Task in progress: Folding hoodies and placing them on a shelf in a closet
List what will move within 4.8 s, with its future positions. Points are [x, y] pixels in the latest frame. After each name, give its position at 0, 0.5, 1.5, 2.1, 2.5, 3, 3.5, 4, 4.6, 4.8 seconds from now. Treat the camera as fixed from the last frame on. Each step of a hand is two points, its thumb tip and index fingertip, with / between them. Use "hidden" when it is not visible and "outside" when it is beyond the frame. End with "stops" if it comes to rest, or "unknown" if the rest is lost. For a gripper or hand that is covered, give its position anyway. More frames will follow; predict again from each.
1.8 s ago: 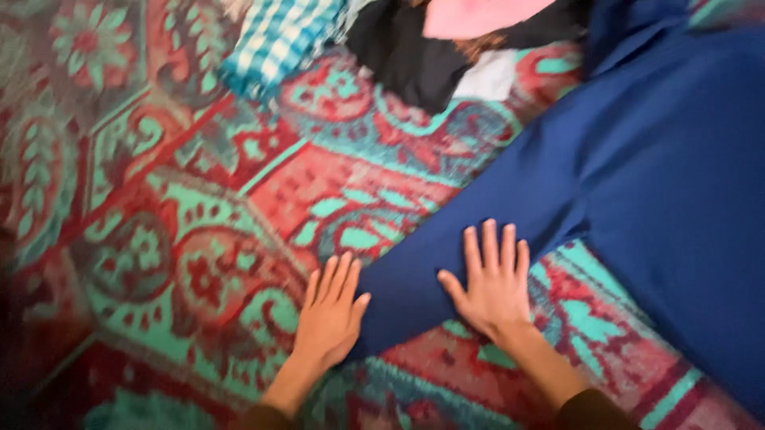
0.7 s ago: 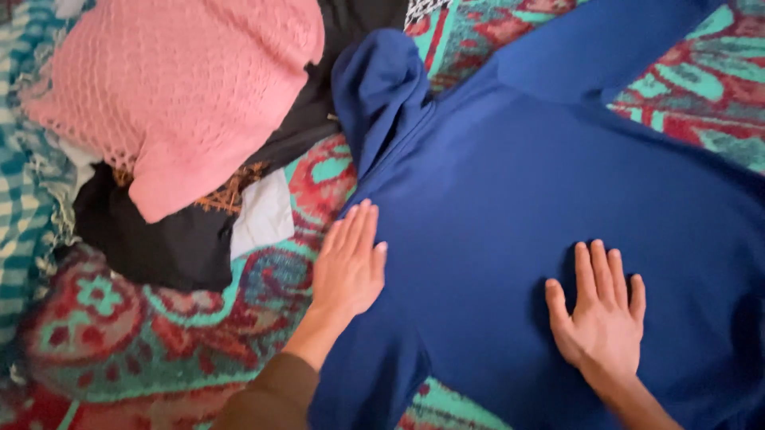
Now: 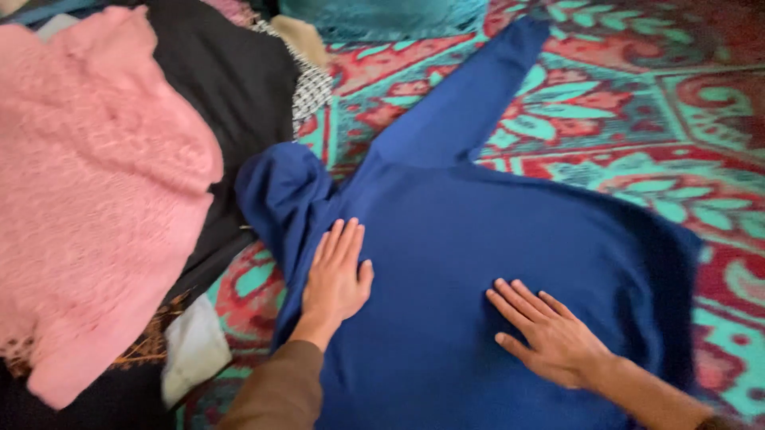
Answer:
navy blue hoodie: [460, 287] [460, 287] [460, 287] [482, 262] [487, 279] [475, 326] [467, 308] stops
left hand: [367, 263]/[361, 225] [365, 264]/[361, 227] [479, 180]/[478, 166] [465, 171]/[465, 161] [453, 182]/[455, 185] [425, 277]/[438, 282] [527, 254]/[548, 232] [434, 239]/[438, 222] [439, 240]/[443, 227] [477, 261]/[474, 238]
right hand: [497, 338]/[487, 293] [489, 256]/[482, 226] [596, 218]/[612, 188] [633, 229]/[626, 218] [658, 255]/[641, 247] [655, 348]/[635, 327] [616, 277]/[625, 248] [462, 256]/[464, 240] [605, 208]/[618, 228] [618, 245]/[615, 227]

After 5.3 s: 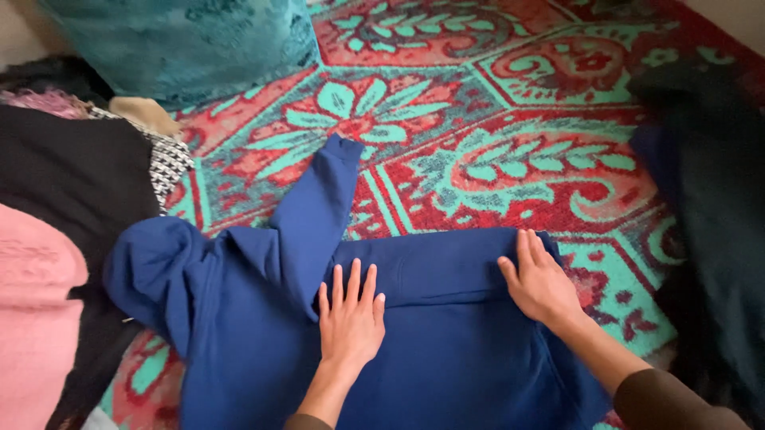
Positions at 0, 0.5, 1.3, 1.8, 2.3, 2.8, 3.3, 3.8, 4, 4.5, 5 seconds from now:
navy blue hoodie: [371, 317] [371, 317] [357, 327] [376, 330] [379, 332] [377, 329] [375, 338] [372, 325] [367, 329] [372, 329] [376, 333]
left hand: [381, 298]/[372, 266] [272, 260]/[283, 239] [236, 323]/[254, 286] [236, 341]/[247, 312] [245, 296]/[261, 246] [230, 266]/[244, 253] [242, 289]/[241, 279] [282, 262]/[283, 251] [315, 278]/[309, 255] [316, 278]/[302, 251] [332, 284]/[301, 252]
right hand: [501, 259]/[522, 231] [379, 269]/[378, 258] [311, 277]/[317, 269] [429, 321]/[402, 302] [458, 275]/[438, 266] [463, 275]/[454, 261] [529, 256]/[523, 261] [527, 231]/[518, 246] [419, 318]/[438, 327] [326, 326]/[329, 333] [358, 327]/[382, 337]

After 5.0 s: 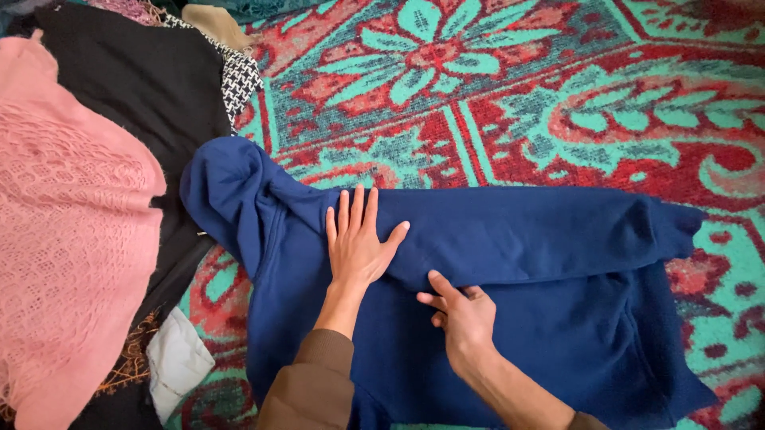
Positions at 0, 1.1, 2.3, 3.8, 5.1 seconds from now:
navy blue hoodie: [442, 281] [441, 273] [441, 273] [454, 248] [429, 238]
left hand: [403, 225]/[373, 188] [454, 243]/[440, 203] [383, 321]/[370, 290] [366, 289]/[359, 274] [473, 258]/[478, 240]
right hand: [430, 272]/[454, 286] [456, 238]/[466, 200] [548, 324]/[568, 277] [630, 265]/[618, 261] [506, 240]/[507, 212]

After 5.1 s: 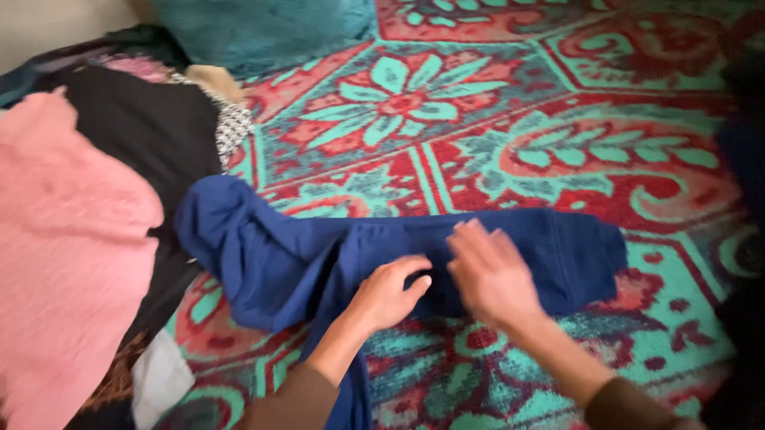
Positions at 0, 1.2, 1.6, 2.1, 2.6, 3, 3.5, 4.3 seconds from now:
navy blue hoodie: [388, 263] [382, 256] [383, 248] [387, 252] [384, 253] [392, 252] [387, 257] [378, 251]
left hand: [426, 281]/[433, 264] [267, 275]/[275, 278] [227, 266]/[272, 269] [227, 272]/[281, 266] [232, 266]/[276, 271] [266, 279]/[270, 283] [271, 280]/[262, 278] [387, 258]/[385, 229]
right hand: [453, 263]/[451, 238] [374, 206]/[367, 222] [424, 225]/[437, 224] [473, 235]/[487, 221] [580, 247]/[580, 244] [539, 247]/[551, 242] [564, 266]/[594, 269] [421, 267]/[431, 223]

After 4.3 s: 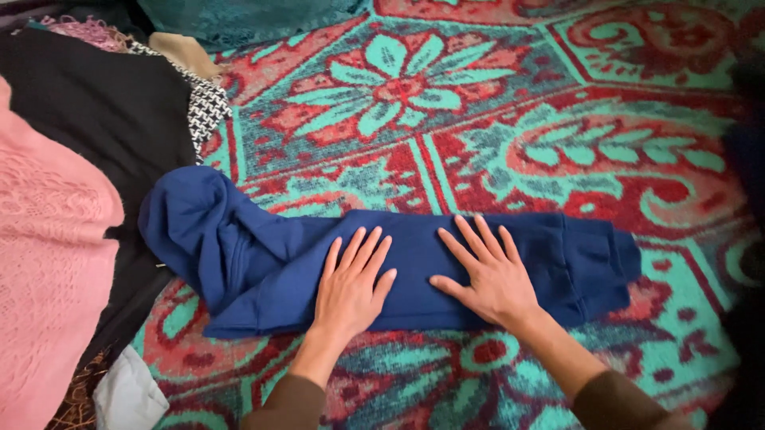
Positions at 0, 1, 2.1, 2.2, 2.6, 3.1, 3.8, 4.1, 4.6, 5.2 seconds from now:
navy blue hoodie: [388, 269] [388, 269] [342, 263] [332, 262] [324, 261] [322, 266] [328, 265] [377, 262] [370, 247] [352, 251]
left hand: [393, 272]/[390, 239] [445, 271]/[439, 234] [483, 229]/[472, 223] [493, 225]/[445, 225] [447, 234]/[429, 228] [439, 252]/[435, 218] [432, 249]/[403, 225] [408, 242]/[394, 221] [362, 205]/[384, 223] [375, 219]/[369, 192]
right hand: [430, 282]/[440, 232] [584, 237]/[608, 220] [496, 281]/[537, 227] [475, 300]/[483, 230] [488, 252]/[482, 220] [451, 262]/[441, 226] [446, 250]/[470, 251] [522, 251]/[544, 253] [476, 235]/[481, 204] [413, 240]/[402, 209]

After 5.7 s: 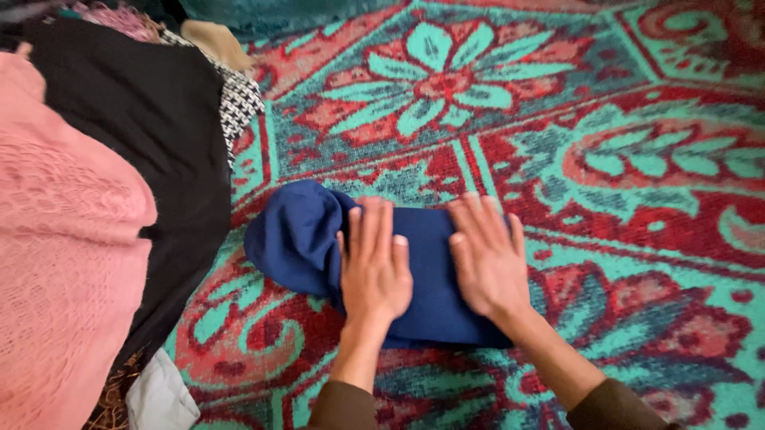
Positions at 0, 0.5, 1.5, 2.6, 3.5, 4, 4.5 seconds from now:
navy blue hoodie: [388, 265] [387, 266] [440, 254] [436, 269] [438, 254] [443, 236] [452, 298]
left hand: [400, 241]/[386, 203] [370, 255]/[375, 266] [416, 240]/[413, 259] [417, 389]/[429, 404] [394, 249]/[402, 265] [430, 155]/[403, 164] [378, 365]/[387, 311]
right hand: [458, 237]/[454, 203] [457, 252]/[467, 234] [446, 254]/[459, 232] [465, 385]/[493, 392] [456, 181]/[454, 187] [463, 149]/[472, 146] [541, 357]/[517, 309]

